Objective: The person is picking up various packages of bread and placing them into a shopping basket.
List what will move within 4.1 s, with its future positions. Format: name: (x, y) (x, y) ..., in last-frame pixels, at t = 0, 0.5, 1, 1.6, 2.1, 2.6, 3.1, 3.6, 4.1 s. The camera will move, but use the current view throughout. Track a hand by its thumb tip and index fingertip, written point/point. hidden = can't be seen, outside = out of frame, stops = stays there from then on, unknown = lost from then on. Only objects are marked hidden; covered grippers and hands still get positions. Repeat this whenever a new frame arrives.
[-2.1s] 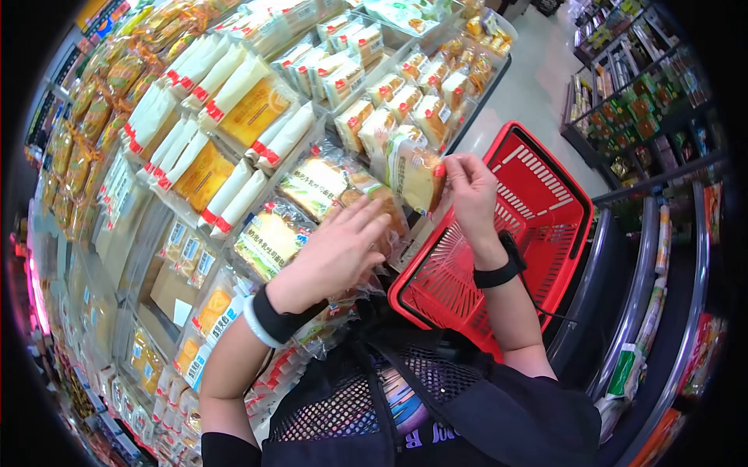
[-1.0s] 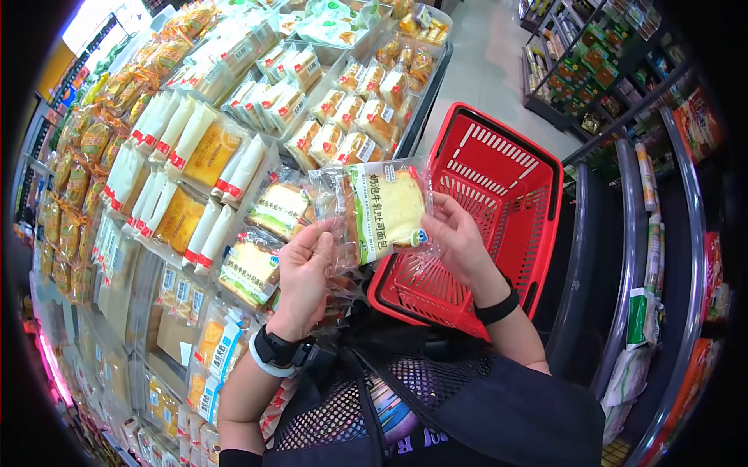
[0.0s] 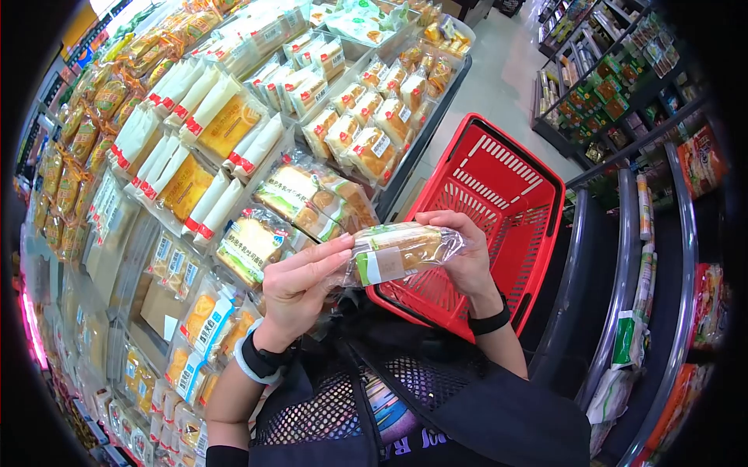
milk toast pack with green and white label: (400, 253) (399, 255) (411, 259) (411, 259) (403, 263) (388, 267) (387, 268) (414, 272) (410, 270)
left hand: (343, 274)/(350, 251) (343, 273)/(349, 251) (354, 272)/(361, 254) (359, 272)/(368, 259) (359, 264)/(356, 250) (345, 276)/(345, 259) (340, 275)/(340, 256) (366, 303)/(381, 291) (372, 311)/(387, 298)
right hand: (426, 253)/(430, 221) (427, 257)/(433, 231) (438, 267)/(455, 236) (460, 237)/(460, 233) (453, 232)/(450, 231) (436, 249)/(432, 252) (435, 253)/(429, 255) (451, 242)/(450, 234) (448, 256)/(445, 225)

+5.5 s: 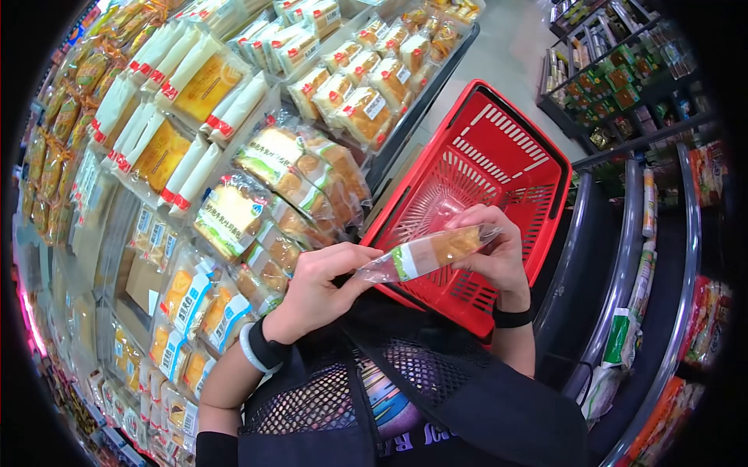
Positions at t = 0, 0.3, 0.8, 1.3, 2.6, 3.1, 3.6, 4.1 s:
milk toast pack with green and white label: (430, 252) (428, 254) (430, 255) (437, 234) (404, 258) (408, 265) stops
milk toast pack with green and white label: (347, 177) (347, 177) (347, 177) (347, 177) (347, 177) (347, 177) (313, 131) (307, 204)
left hand: (377, 276)/(379, 261) (371, 272)/(370, 259) (373, 269)/(370, 258) (355, 247)/(353, 227) (280, 245)/(296, 218) (284, 253)/(297, 222) (323, 260)/(288, 180) (304, 242)/(277, 191)

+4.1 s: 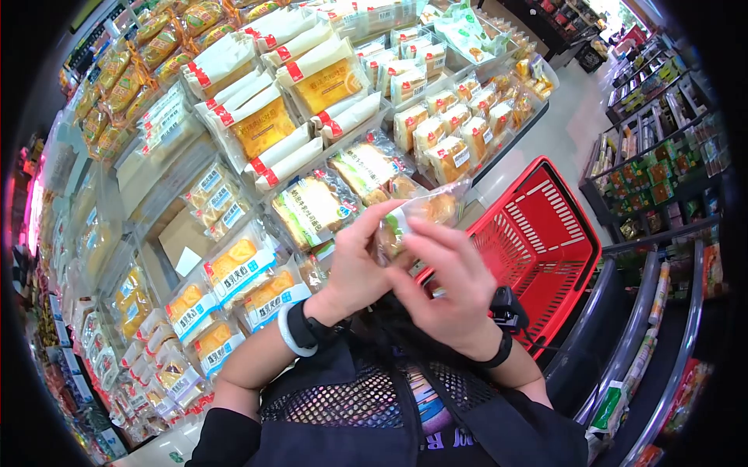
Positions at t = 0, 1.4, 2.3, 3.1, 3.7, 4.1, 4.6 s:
milk toast pack with green and white label: (418, 219) (413, 259) (446, 261) (505, 269) (494, 276) (455, 286) (455, 286)
left hand: (413, 248)/(407, 200) (370, 207)/(400, 221) (423, 263)/(422, 231) (463, 305)/(487, 280) (433, 288)/(447, 256) (405, 275)/(415, 242) (373, 255)/(375, 223)
right hand: (400, 262)/(415, 236) (439, 279)/(461, 232) (493, 226)/(485, 221) (526, 266)/(501, 244) (498, 283)/(498, 257) (457, 300)/(451, 275) (460, 292)/(461, 269)

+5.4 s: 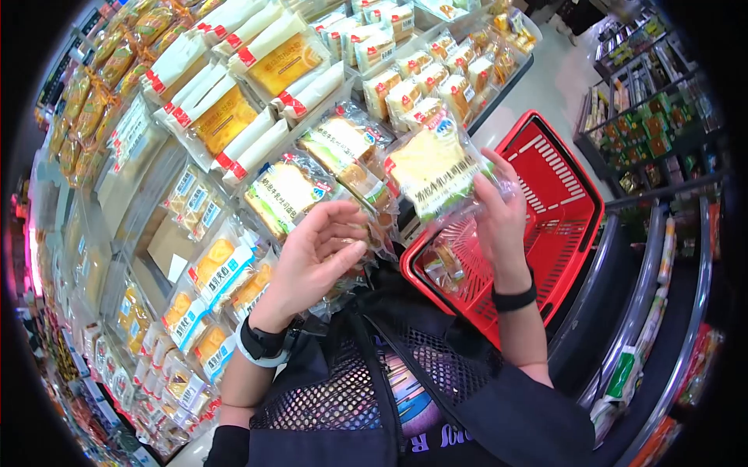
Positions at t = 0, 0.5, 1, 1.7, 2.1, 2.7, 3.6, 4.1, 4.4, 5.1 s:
milk toast pack with green and white label: (435, 167) (401, 209) (385, 229) (406, 243) (398, 229) (435, 216) (430, 216) (426, 284) (440, 314) (455, 251)
left hand: (364, 247)/(359, 208) (350, 212)/(352, 181) (362, 252)/(358, 183) (386, 257)/(366, 172) (368, 200)/(367, 180) (367, 215)/(377, 190) (380, 242)/(373, 238) (417, 227)/(413, 200) (430, 259)/(420, 195) (426, 220)/(434, 219)
right hand: (474, 176)/(480, 151) (452, 226)/(458, 181) (414, 266)/(435, 217) (474, 198)/(465, 200) (431, 319)/(456, 207) (458, 235)/(480, 203) (494, 208)/(502, 200) (458, 231)/(454, 177) (422, 260)/(424, 201) (469, 277)/(483, 215)

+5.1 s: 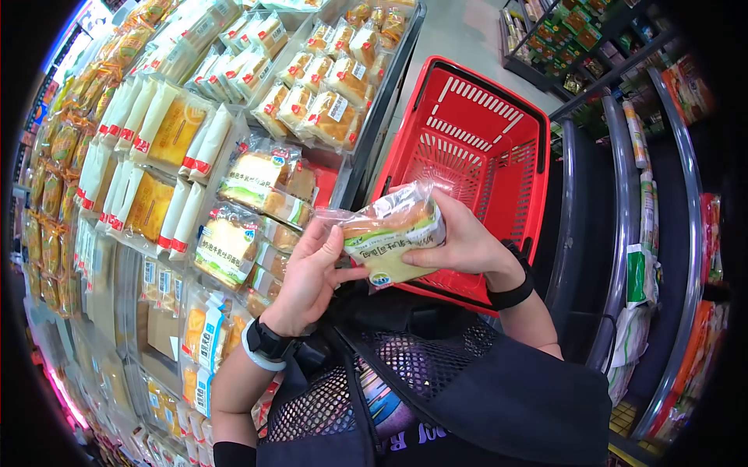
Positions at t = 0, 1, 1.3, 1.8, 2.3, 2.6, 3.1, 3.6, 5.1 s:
milk toast pack with green and white label: (389, 236) (468, 177) (470, 179) (394, 201) (391, 205) (385, 212) (388, 209) (404, 204) (436, 190)
left hand: (337, 223)/(350, 216) (336, 251)/(332, 222) (354, 250)/(348, 218) (404, 235)/(386, 186) (379, 236)/(369, 203) (375, 240)/(366, 206) (347, 244)/(329, 200) (337, 231)/(331, 233) (363, 261)/(367, 240)
right hand: (405, 259)/(396, 191) (469, 182)/(470, 151) (475, 181)/(471, 145) (419, 211)/(414, 169) (441, 179)/(431, 171) (436, 185)/(434, 178) (443, 191)/(446, 185) (463, 176)/(464, 174) (438, 206)/(442, 179)

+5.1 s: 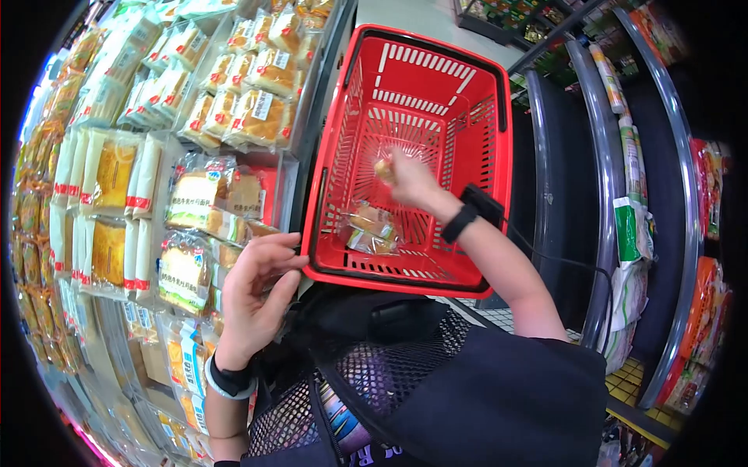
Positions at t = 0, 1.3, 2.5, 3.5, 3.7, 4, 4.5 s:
milk toast pack with green and white label: (386, 169) (367, 206) stops
milk toast pack with green and white label: (240, 229) (234, 231) (237, 233) (223, 234) (226, 233) (221, 234) (216, 237)
left hand: (295, 276)/(293, 253) (208, 295)/(198, 278) (170, 246)/(183, 225) (159, 253)/(164, 239) (159, 255)/(164, 240) (154, 256)/(160, 241) (150, 263)/(155, 246)
right hand: (392, 186)/(392, 156) (248, 249)/(239, 216) (254, 278)/(246, 256) (307, 356)/(303, 338) (311, 355)/(309, 342) (306, 351)/(314, 332) (350, 340)/(328, 328)

